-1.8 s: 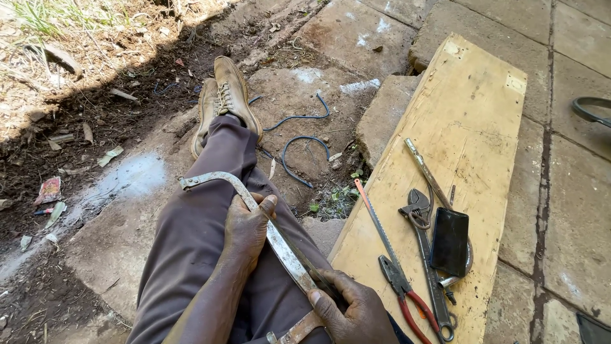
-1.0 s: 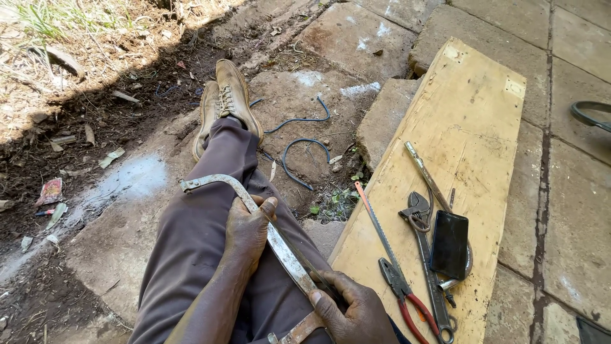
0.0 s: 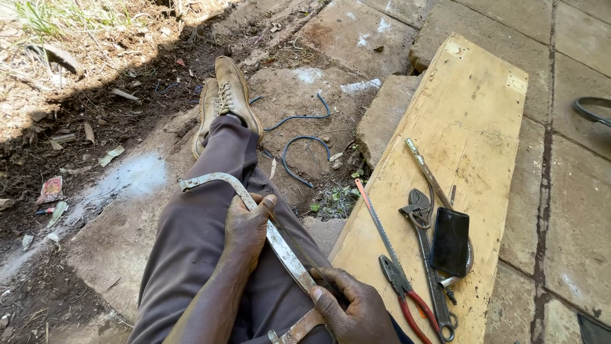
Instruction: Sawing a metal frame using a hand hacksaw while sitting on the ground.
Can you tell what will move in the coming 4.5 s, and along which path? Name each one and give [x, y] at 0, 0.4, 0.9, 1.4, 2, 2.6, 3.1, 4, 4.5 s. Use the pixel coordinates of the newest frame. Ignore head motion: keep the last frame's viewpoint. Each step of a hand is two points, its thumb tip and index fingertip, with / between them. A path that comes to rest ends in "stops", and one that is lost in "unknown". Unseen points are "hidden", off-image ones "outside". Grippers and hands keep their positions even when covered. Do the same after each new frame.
metal hacksaw frame: [281, 247] [280, 248] [282, 247] [283, 247] [282, 248] [283, 249] [285, 246] [263, 282] [273, 288]
dark worn hacksaw blade: [302, 256] [301, 256] [303, 255] [303, 256] [303, 257] [305, 258] hidden hidden [357, 227]
left hand: [271, 201]/[264, 202] [271, 201]/[264, 201] [272, 202]/[265, 200] [272, 202]/[266, 200] [272, 202]/[265, 200] [258, 204]/[245, 200] [286, 265]/[291, 235] [278, 296]/[258, 273] [300, 300]/[280, 282]
right hand: [317, 295]/[311, 278] [317, 295]/[311, 278] [318, 295]/[311, 277] [318, 294]/[312, 277] [317, 294]/[311, 277] [314, 298]/[312, 277] [334, 299]/[329, 268] [360, 255]/[349, 244] [355, 246]/[343, 236]

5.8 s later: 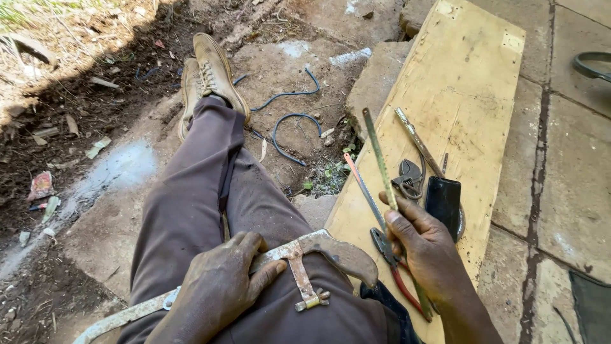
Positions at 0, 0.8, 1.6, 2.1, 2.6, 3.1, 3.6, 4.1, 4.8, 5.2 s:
metal hacksaw frame: [239, 269] [240, 270] [238, 274] [231, 283] [197, 281] [200, 277] [199, 276] [211, 271] [212, 273] [208, 275]
dark worn hacksaw blade: [392, 204] [328, 219] stops
black cloth: [387, 304] [374, 295] [285, 250] [284, 253] [286, 248] [304, 247] [285, 270] [299, 220] [348, 231] [332, 230]
left hand: [281, 264]/[260, 255] [273, 263]/[260, 257] [277, 266]/[256, 254] [272, 274]/[251, 263] [205, 295]/[182, 283] [218, 289]/[183, 273] [212, 288]/[183, 276] [220, 286]/[190, 278] [215, 290]/[187, 281] [208, 293]/[181, 285]
right hand: [393, 217]/[382, 197] [374, 321]/[374, 297] [292, 252]/[293, 241] [296, 263]/[295, 256] [296, 252]/[297, 254] [315, 237]/[313, 235] [297, 270]/[300, 270] [313, 226]/[304, 220] [286, 244]/[280, 245] [313, 231]/[309, 234]

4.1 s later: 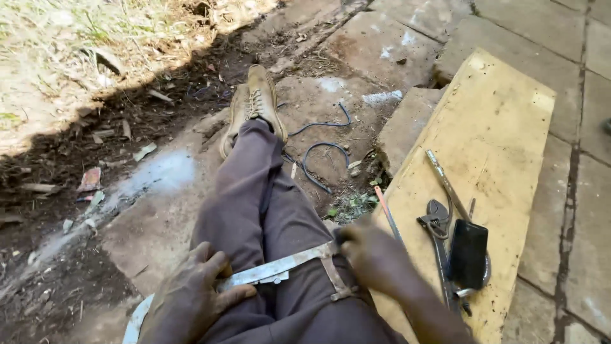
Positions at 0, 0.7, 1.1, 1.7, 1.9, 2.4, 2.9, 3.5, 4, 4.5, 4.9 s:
metal hacksaw frame: [244, 277] [244, 279] [239, 281] [240, 279] [242, 279] [262, 271] [266, 267] [277, 260] [296, 266] [280, 295] [283, 298]
black cloth: [339, 238] [388, 254] [372, 251] [346, 244] [353, 253] [373, 277] [398, 308] [429, 316] stops
left hand: [252, 292]/[224, 281] [246, 296]/[219, 284] [239, 298]/[213, 287] [239, 295]/[211, 286] [248, 291]/[215, 287] [282, 280]/[266, 263] [285, 281]/[265, 255] [292, 276]/[278, 248] [280, 271]/[282, 258] [289, 313]/[276, 274] [298, 309]/[278, 277]
right hand: [347, 246]/[337, 239] [318, 260]/[311, 261] [345, 251]/[340, 253] [341, 253]/[345, 252] [318, 264]/[318, 264] [320, 260]/[324, 264] [381, 299]/[386, 310] [409, 302]/[400, 289] [407, 265]/[411, 234] [384, 270]/[383, 248] [401, 249]/[389, 225]

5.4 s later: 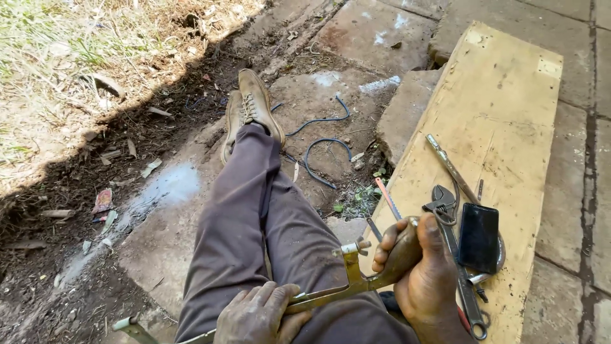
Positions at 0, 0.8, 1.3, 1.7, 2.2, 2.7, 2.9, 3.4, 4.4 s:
metal hacksaw frame: [291, 305] [280, 305] [289, 296] [300, 293] [299, 275] [289, 275] stops
left hand: [307, 313]/[293, 289] [263, 324]/[247, 289] [283, 318]/[273, 288] [288, 313]/[281, 295] [301, 289]/[289, 265] [291, 282]/[283, 269] [292, 283]/[285, 271] [296, 282]/[286, 267] [297, 280]/[287, 254]
right hand: [434, 221]/[403, 224] [465, 214]/[435, 237] [443, 209]/[414, 228] [444, 212]/[405, 213] [425, 268]/[419, 270] [438, 275]/[439, 275] [450, 264]/[447, 266] [433, 250]/[414, 250] [408, 246]/[402, 260]

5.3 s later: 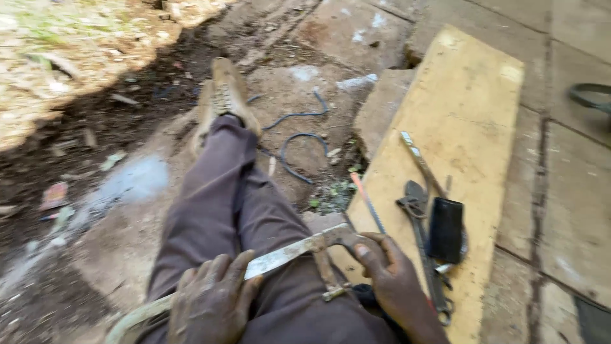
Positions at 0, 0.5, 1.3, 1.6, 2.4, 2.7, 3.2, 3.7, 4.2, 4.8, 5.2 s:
metal hacksaw frame: [252, 269] [250, 274] [249, 275] [249, 275] [249, 275] [248, 276] [253, 273] [252, 269] [246, 272] [235, 269] [239, 269]
black smartphone: [446, 230] [446, 230] [444, 221] [443, 220] [377, 245] [384, 233] stops
left hand: [259, 280]/[248, 251] [253, 284]/[241, 257] [249, 281]/[238, 260] [254, 282]/[240, 259] [252, 283]/[242, 260] [252, 284]/[240, 261] [256, 285]/[243, 259] [255, 280]/[247, 255] [256, 282]/[240, 257] [246, 277]/[228, 255] [249, 277]/[231, 256]
right hand: [362, 250]/[358, 242] [409, 252]/[409, 246] [424, 228]/[461, 228] [429, 231]/[459, 228] [363, 267]/[405, 234] [385, 249]/[411, 221] [384, 244]/[378, 233] [370, 247]/[367, 233] [385, 268]/[374, 268] [394, 277]/[391, 268] [409, 266]/[401, 259]

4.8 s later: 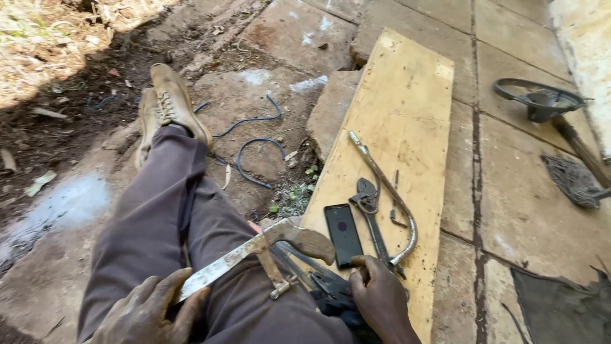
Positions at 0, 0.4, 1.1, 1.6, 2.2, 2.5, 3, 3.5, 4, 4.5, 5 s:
right hand: [356, 274]/[353, 266] [370, 262]/[363, 256] [367, 266]/[360, 261] [364, 245]/[351, 224] [355, 255]/[345, 239] [363, 259]/[352, 244] [368, 255]/[363, 228] [372, 258]/[365, 258] [371, 258]/[365, 253] [364, 256]/[358, 242] [375, 258]/[368, 256]

